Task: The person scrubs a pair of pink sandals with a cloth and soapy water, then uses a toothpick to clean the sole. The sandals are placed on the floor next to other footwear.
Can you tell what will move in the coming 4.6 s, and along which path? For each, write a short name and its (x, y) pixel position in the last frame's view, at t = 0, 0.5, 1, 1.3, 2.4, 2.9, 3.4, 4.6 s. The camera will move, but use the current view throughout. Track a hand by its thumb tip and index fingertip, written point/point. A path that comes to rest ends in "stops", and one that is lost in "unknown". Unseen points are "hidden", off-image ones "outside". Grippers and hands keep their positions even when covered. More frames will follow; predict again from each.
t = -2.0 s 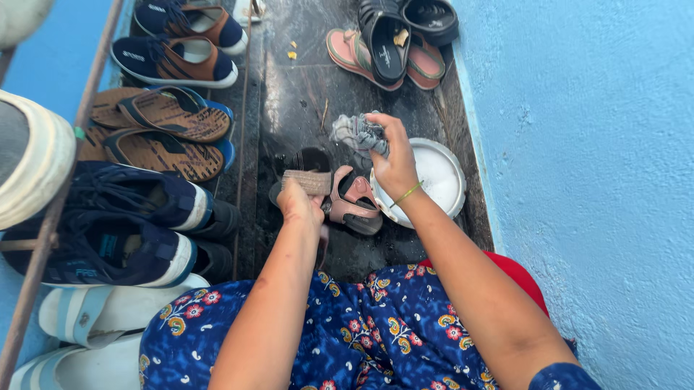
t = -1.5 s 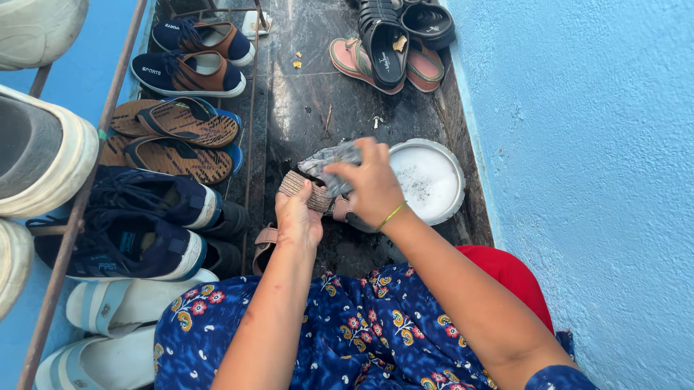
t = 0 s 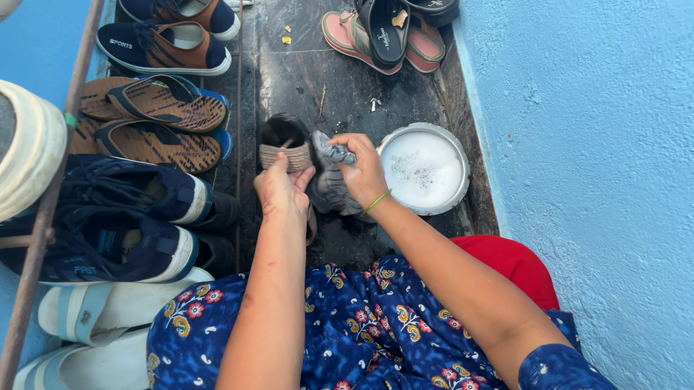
grey checked cloth: (332, 173) (329, 160) (347, 158) (324, 169) (351, 178) (350, 188) hidden hidden
pink ankle-strap sandal: (288, 173) (312, 188) (321, 202) (321, 206) (329, 208) (326, 203) (320, 200) (334, 210)
left hand: (281, 152)/(287, 151) (300, 156)/(266, 151) (316, 162)/(297, 171) (310, 160)/(292, 170) (325, 160)/(307, 171) (322, 160)/(303, 171) (309, 152)/(292, 168) (322, 148)/(314, 142)
right hand: (336, 163)/(332, 144) (336, 169)/(334, 137) (355, 154)/(352, 135) (329, 175)/(332, 161) (336, 166)/(343, 153) (341, 185)/(346, 174) (338, 214)/(331, 196) (418, 172)/(415, 169)

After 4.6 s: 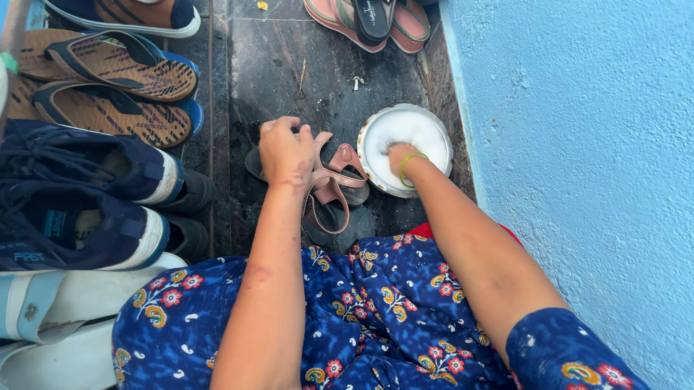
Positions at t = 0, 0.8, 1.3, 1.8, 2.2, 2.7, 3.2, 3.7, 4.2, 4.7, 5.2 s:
grey checked cloth: hidden (407, 136) (405, 122) hidden hidden hidden (401, 116) (363, 178) (317, 199) (316, 191) (307, 175)
pink ankle-strap sandal: (318, 193) (310, 175) (310, 175) (310, 175) (310, 175) (310, 175) (310, 175) (313, 191) (294, 177) (294, 170) (284, 162)
left hand: (305, 128)/(295, 121) (384, 123)/(400, 123) (416, 114)/(413, 117) (428, 115)/(429, 120) (428, 114)/(430, 117) (422, 115)/(423, 119) (387, 107)/(369, 99) (324, 190)/(284, 164) (293, 195)/(278, 158) (301, 189)/(296, 164) (290, 186)/(280, 179)
right hand: (396, 159)/(392, 156) (431, 113)/(429, 111) (435, 110)/(403, 116) (426, 119)/(406, 117) (416, 120)/(402, 120) (428, 117)/(406, 120) (415, 120)/(415, 107) (367, 159)/(367, 153) (311, 265)/(313, 222) (296, 263)/(296, 219) (303, 218)/(304, 210)

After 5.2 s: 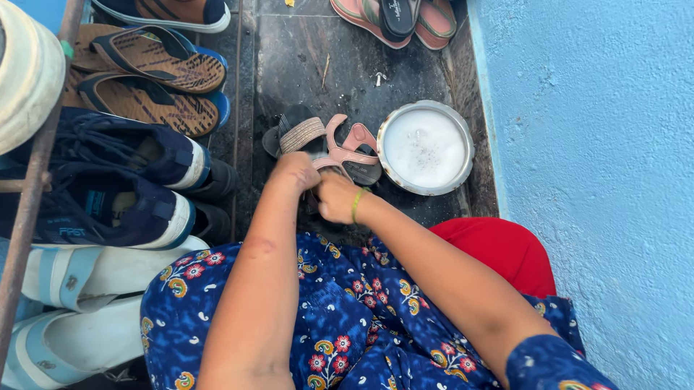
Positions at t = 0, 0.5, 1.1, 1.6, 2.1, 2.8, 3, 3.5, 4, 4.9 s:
grey checked cloth: (331, 164) (323, 150) (335, 208) (341, 223) (361, 133) (314, 148) (315, 149) (326, 158) (413, 97) (400, 136)
pink ankle-strap sandal: (309, 152) (308, 151) (319, 168) (321, 165) (321, 162) (311, 158) (313, 161) (322, 171) (284, 176) (281, 160)
left hand: (314, 175)/(305, 169) (318, 181)/(307, 164) (311, 167)/(310, 164) (316, 166)/(315, 158) (319, 177)/(323, 167) (310, 204)/(311, 200) (312, 201)/(312, 200) (309, 199)/(306, 201) (270, 173)/(267, 181) (346, 141)/(340, 132)
right hand: (325, 207)/(326, 199) (323, 198)/(319, 185) (347, 190)/(339, 187) (357, 233)/(347, 227) (373, 136)/(369, 115) (320, 175)/(311, 154) (317, 170)/(310, 146) (339, 145)/(334, 145) (422, 103)/(425, 89) (420, 155)/(414, 151)

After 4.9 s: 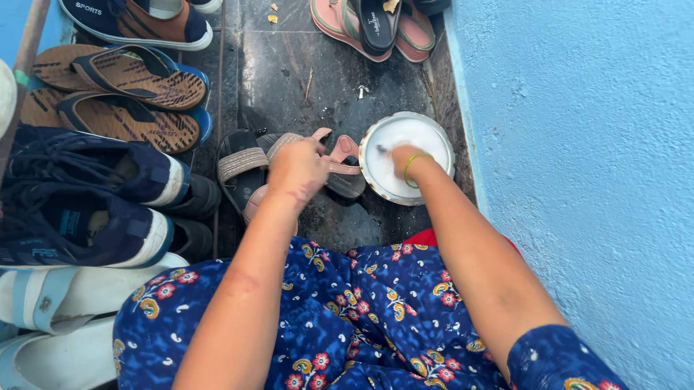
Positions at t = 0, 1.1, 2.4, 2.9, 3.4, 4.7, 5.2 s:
grey checked cloth: (383, 149) (407, 135) hidden hidden (354, 194) (333, 224) (338, 234)
left hand: (326, 158)/(320, 150) (419, 127)/(414, 128) (431, 124)/(435, 128) (427, 125)/(426, 127) (297, 141)/(291, 139) (285, 117)/(284, 115) (307, 92)/(307, 82)
right hand: (403, 167)/(398, 163) (433, 118)/(411, 125) (429, 124)/(413, 123) (425, 123)/(411, 121) (351, 176)/(351, 179) (325, 218)/(331, 208) (328, 230)/(330, 216)

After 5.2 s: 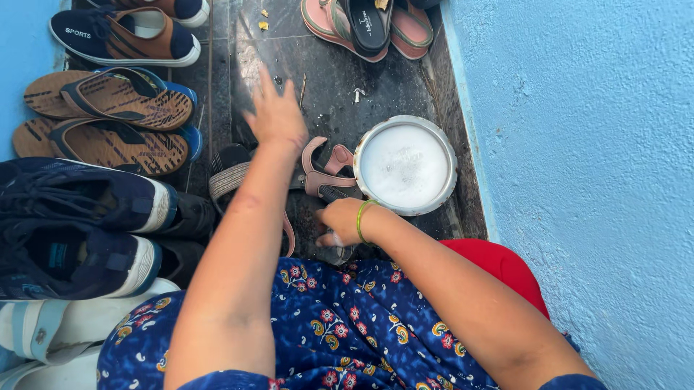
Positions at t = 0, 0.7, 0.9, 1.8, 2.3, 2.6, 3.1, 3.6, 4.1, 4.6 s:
grey checked cloth: (336, 248) (346, 246) (346, 246) (346, 246) (346, 246) (346, 246) (346, 246) (346, 246) (346, 246) (344, 220)
pink ankle-strap sandal: (321, 171) (313, 174) (312, 178) (307, 181) (304, 172) (305, 169) (307, 165) (304, 163) (298, 162) (304, 165)
left hand: (293, 103)/(293, 92) (304, 159)/(298, 145) (305, 153)/(303, 156) (309, 168)/(315, 160) (316, 165)/(314, 155) (322, 169)/(321, 152) (328, 161)/(321, 149) (321, 160)/(326, 149) (322, 158)/(325, 152) (323, 194)/(335, 180)
right hand: (323, 246)/(326, 229) (335, 166)/(337, 156) (325, 166)/(324, 164) (318, 166)/(325, 155) (330, 168)/(324, 150) (331, 168)/(327, 145) (333, 157)/(327, 147) (328, 160)/(334, 149) (347, 227)/(338, 225) (362, 222)/(359, 206)

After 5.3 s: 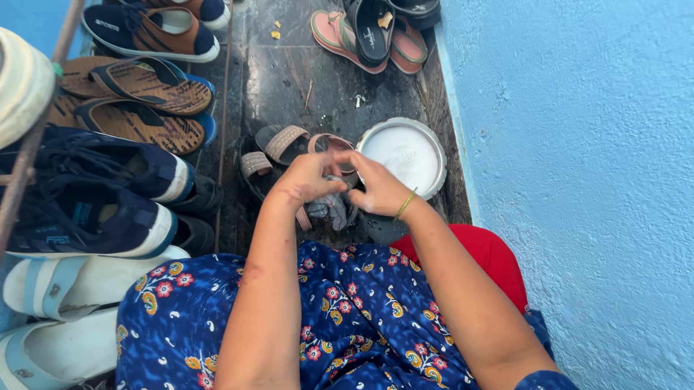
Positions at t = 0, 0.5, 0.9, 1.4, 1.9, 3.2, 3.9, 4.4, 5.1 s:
grey checked cloth: (333, 204) (363, 187) (355, 174) (322, 190) (330, 186) (328, 188) (332, 188) (319, 204) (322, 173)
pink ankle-strap sandal: (307, 149) (306, 150) (303, 160) (305, 160) (307, 165) (303, 164) (317, 170) (314, 166) (324, 178)
left hand: (342, 187)/(336, 173) (331, 179)/(325, 153) (317, 164)/(307, 161) (304, 168)/(304, 160) (299, 175)/(303, 167) (306, 173)/(303, 165) (306, 171)/(310, 167) (301, 167)/(298, 160) (337, 227)/(332, 200)
right hand: (348, 196)/(342, 163) (357, 168)/(356, 153) (351, 175)/(361, 159) (328, 211)/(326, 192) (337, 214)/(334, 195) (327, 205)/(324, 184) (321, 216)/(313, 192) (331, 221)/(320, 204) (337, 168)/(319, 158)

